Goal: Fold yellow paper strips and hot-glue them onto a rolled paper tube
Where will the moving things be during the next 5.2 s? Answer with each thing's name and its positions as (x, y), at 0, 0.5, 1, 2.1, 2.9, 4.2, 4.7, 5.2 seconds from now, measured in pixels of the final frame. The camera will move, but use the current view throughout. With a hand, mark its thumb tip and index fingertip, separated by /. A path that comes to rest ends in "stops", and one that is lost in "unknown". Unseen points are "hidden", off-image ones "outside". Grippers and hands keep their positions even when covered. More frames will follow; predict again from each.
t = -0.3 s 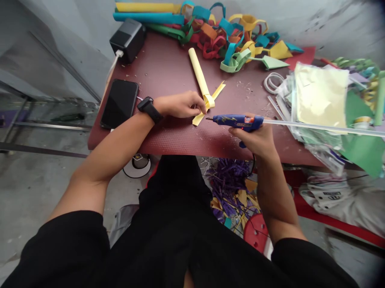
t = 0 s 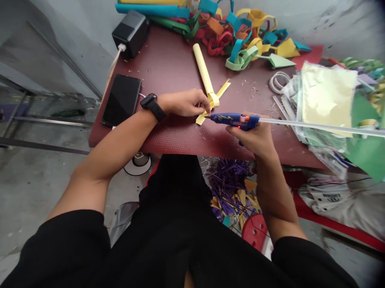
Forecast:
blue hot glue gun: (237, 120) (230, 124) (233, 129) (233, 124) (225, 120) (236, 112) (235, 114) (238, 112)
right hand: (227, 127)/(238, 131) (223, 132)/(236, 135) (226, 136)/(240, 140) (225, 132)/(245, 136) (220, 131)/(231, 132) (223, 122)/(237, 119) (220, 125)/(235, 121) (221, 123)/(238, 118)

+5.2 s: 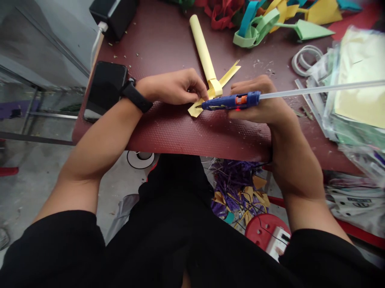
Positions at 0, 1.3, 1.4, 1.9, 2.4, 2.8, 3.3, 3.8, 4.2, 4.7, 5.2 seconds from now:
blue hot glue gun: (235, 102) (296, 93) (291, 98) (303, 97) stops
pale yellow rolled paper tube: (203, 52) (203, 52) (203, 52) (203, 52) (216, 59) (212, 52) (209, 51) (212, 55) (192, 60) (189, 62) (208, 60)
folded yellow paper strip: hidden (211, 93) (211, 93) (207, 98) (210, 99) (208, 110) (212, 112) (216, 103) (214, 109) (217, 108) (210, 113)
right hand: (220, 116)/(243, 110) (283, 105)/(291, 96) (288, 108)/(296, 98) (220, 89)/(215, 83) (221, 106)/(221, 105) (215, 98)/(220, 103) (215, 98)/(218, 94) (229, 110)/(217, 110) (223, 119)/(215, 112) (222, 118)/(217, 113) (220, 122)/(218, 121)

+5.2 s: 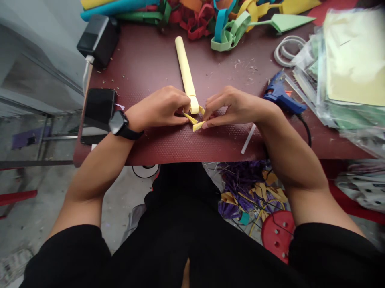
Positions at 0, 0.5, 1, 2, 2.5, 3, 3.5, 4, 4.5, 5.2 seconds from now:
pale yellow rolled paper tube: (186, 73) (187, 72) (187, 73) (188, 73) (185, 71) (178, 66) (180, 64) (180, 65) (190, 75) (243, 77)
folded yellow paper strip: (196, 121) (195, 118) (194, 118) (194, 119) (198, 119) (197, 111) (198, 109) (196, 109) (201, 121) (188, 108)
left hand: (186, 119)/(185, 119) (192, 124)/(186, 122) (191, 123)/(185, 121) (192, 122)/(191, 121) (193, 118)/(190, 119) (191, 110)/(193, 110) (190, 109)/(193, 112) (193, 111)/(191, 116) (193, 121)/(191, 129) (184, 114)/(182, 121)
right hand: (205, 130)/(204, 127) (200, 121)/(211, 123) (197, 123)/(211, 124) (198, 126)/(209, 128) (196, 123)/(201, 123) (194, 112)/(193, 114) (195, 112)/(199, 114) (195, 118)/(201, 113) (198, 103)/(189, 100) (205, 98)/(201, 97)

